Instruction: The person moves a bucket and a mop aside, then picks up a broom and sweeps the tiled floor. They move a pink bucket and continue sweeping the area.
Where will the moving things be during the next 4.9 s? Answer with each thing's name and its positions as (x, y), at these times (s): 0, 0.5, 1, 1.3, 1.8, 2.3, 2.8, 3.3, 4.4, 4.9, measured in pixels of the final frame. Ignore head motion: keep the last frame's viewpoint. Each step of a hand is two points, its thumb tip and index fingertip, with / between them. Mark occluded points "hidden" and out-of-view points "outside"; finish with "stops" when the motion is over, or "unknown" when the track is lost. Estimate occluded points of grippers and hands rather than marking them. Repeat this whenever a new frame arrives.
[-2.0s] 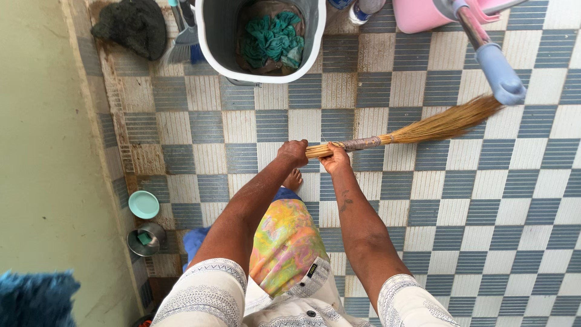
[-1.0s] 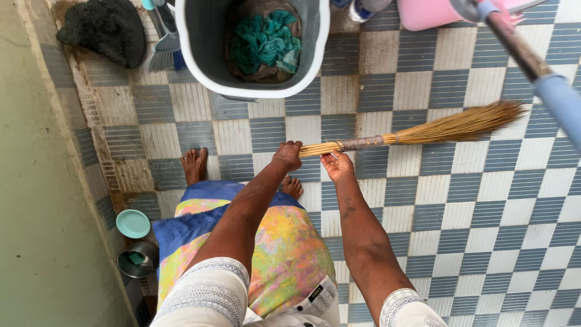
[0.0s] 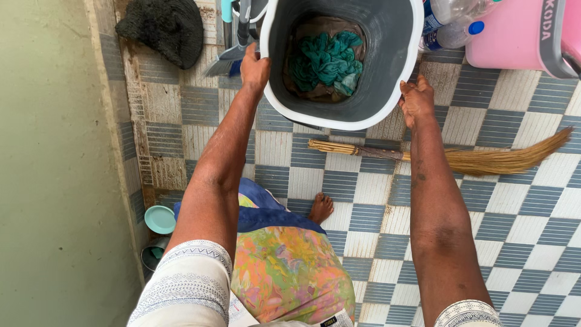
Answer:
large gray bucket with white rim: (338, 56) (339, 59) (317, 91) (295, 112) (223, 133) (131, 118) (104, 104) (102, 111) (89, 115) (89, 115)
turquoise spin mop with steel handle: (227, 16) (227, 16) (227, 16) (227, 16) (227, 16) (227, 16) (227, 16) (227, 16) (227, 16) outside
gray-handled broom with blue and gray bristles: (242, 35) (242, 35) (242, 35) (242, 35) (242, 35) (242, 35) (242, 35) (242, 35) (242, 35) outside
left hand: (266, 61)/(256, 44) (275, 64)/(268, 46) (260, 109)/(255, 92) (240, 128)/(234, 115) (179, 158)/(177, 148) (99, 145)/(101, 140) (70, 117)/(74, 119) (73, 121)/(70, 127) outside outside
right hand: (401, 84)/(414, 75) (395, 85)/(394, 75) (377, 121)/(378, 110) (357, 136)/(361, 124) (289, 143)/(292, 133) (205, 125)/(210, 112) (173, 129)/(185, 114) (160, 141)/(183, 124) outside outside

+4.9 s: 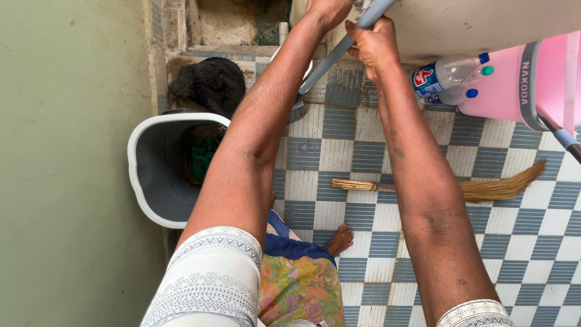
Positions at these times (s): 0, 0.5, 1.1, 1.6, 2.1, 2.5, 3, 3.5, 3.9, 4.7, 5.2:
turquoise spin mop with steel handle: (326, 40) (359, 8) (322, 4) (225, 62) (155, 78) (148, 86) (135, 67) (149, 57) (159, 53) (171, 51) (174, 52)
gray-handled broom with blue and gray bristles: (343, 47) (344, 44) (341, 42) (280, 29) (211, 28) (183, 30) (148, 30) (140, 19) (134, 11) (150, 13) (154, 5)
left hand: outside/(342, 4) (334, 1)/(331, 2) (301, 15)/outside (179, 4)/outside (82, 59)/(34, 54) (81, 71)/(54, 73) (69, 64)/(52, 68) (71, 57)/(76, 68) (75, 54)/(75, 62) (80, 56)/(72, 57) (93, 64)/(76, 63)
right hand: (346, 24)/(349, 23) (340, 34)/(342, 32) (316, 46)/(320, 44) (250, 46)/(253, 36) (176, 50)/(174, 41) (145, 52)/(144, 44) (110, 49)/(110, 36) (110, 40)/outside (99, 36)/outside (79, 5)/outside (77, 10)/(74, 4)

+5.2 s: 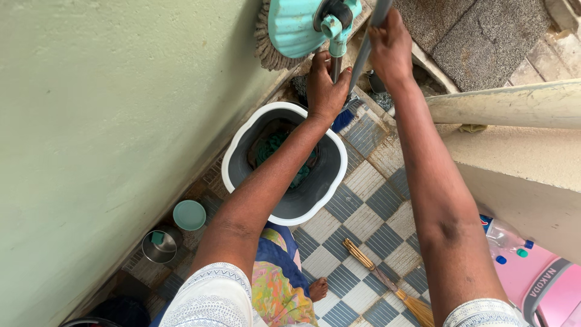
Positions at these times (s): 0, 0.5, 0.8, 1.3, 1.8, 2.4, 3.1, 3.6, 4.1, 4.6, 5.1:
turquoise spin mop with steel handle: (336, 66) (332, 69) (333, 50) (340, 170) stops
gray-handled broom with blue and gray bristles: (370, 38) (381, 76) (361, 95) (348, 96) (297, 77) (281, 74) (238, 18) stops
left hand: (351, 69)/(335, 56) (347, 109)/(319, 73) (370, 124)/(345, 81) (359, 99)/(353, 91) (303, 78)/(293, 70) (289, 75)/(266, 65) (362, 164)/(341, 147) (402, 229)/(388, 209) (413, 268)/(401, 248) (368, 264)/(357, 249) (385, 265)/(375, 249)
right hand: (373, 29)/(373, 22) (367, 96)/(363, 83) (356, 113)/(354, 87) (351, 114)/(345, 97) (311, 109)/(317, 83) (330, 151)/(339, 135) (379, 227)/(387, 219) (391, 277)/(398, 269) (397, 309)/(403, 303) (374, 290)/(379, 283) (390, 288)/(395, 281)

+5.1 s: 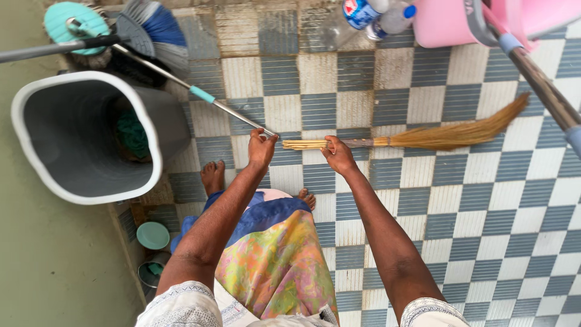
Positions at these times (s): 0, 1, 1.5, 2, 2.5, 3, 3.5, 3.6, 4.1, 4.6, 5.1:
large clear soda bottle with blue cap and label: (360, 13) (360, 13) (367, 9) (361, 15) (330, 49) (301, 75) (293, 72) (291, 67) (246, 43) (227, 47) (229, 52)
left hand: (276, 136)/(262, 130) (354, 80)/(341, 48) (369, 21)/outside (372, 9)/outside (347, 42)/outside (302, 87)/(305, 53) (290, 88)/(289, 55) (285, 85)/(281, 50) (249, 67)/(222, 37) (242, 68)/(204, 42) (254, 90)/(218, 74)
right hand: (322, 150)/(327, 138) (372, 55)/(388, 40) unknown

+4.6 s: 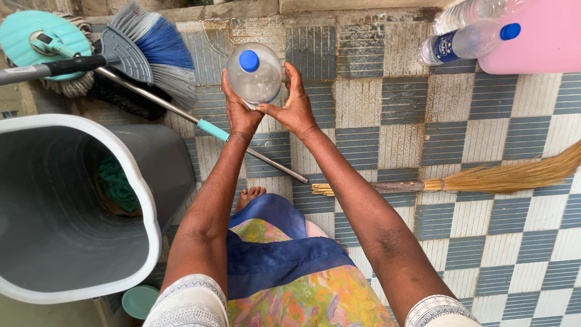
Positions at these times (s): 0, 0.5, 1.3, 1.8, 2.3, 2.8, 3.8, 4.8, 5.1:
small clear bottle with blue cap: (466, 43) (466, 43) (466, 43) (472, 50) (473, 48) (458, 60) (308, 56) stops
clear bottle with green cap: (465, 14) (465, 14) (465, 14) (465, 14) (465, 14) (465, 14) (465, 14) (462, 36) (475, 35)
left hand: (271, 103)/(223, 69) (283, 129)/(237, 108) (458, 91)/(470, 28) (454, 68)/(477, 36) (459, 66)/(475, 49) (452, 70)/(469, 39) (330, 66)/(300, 42) (449, 71)/(438, 26) (468, 52)/(469, 30)
right hand: (257, 109)/(287, 62) (276, 116)/(303, 72) (479, 62)/(525, 46) (475, 54)/(490, 39) (481, 47)/(488, 41) (468, 61)/(487, 43) (317, 57)/(306, 38) (473, 39)/(470, 39) (491, 43)/(489, 43)

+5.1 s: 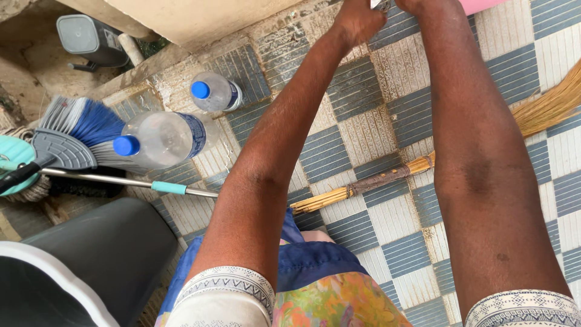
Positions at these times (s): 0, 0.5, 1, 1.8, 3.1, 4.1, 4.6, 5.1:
straw hand broom: (428, 162) (428, 162) (428, 162) (428, 162) (428, 162) (437, 167) (502, 197) outside
clear bottle with green cap: (379, 4) outside (380, 5) (250, 46) (241, 64) stops
left hand: (379, 25)/(374, 0) (388, 20)/outside (382, 38)/outside (270, 52)/(238, 27) (309, 139)/(283, 102) (332, 219)/(330, 191) (386, 291)/(380, 254) outside

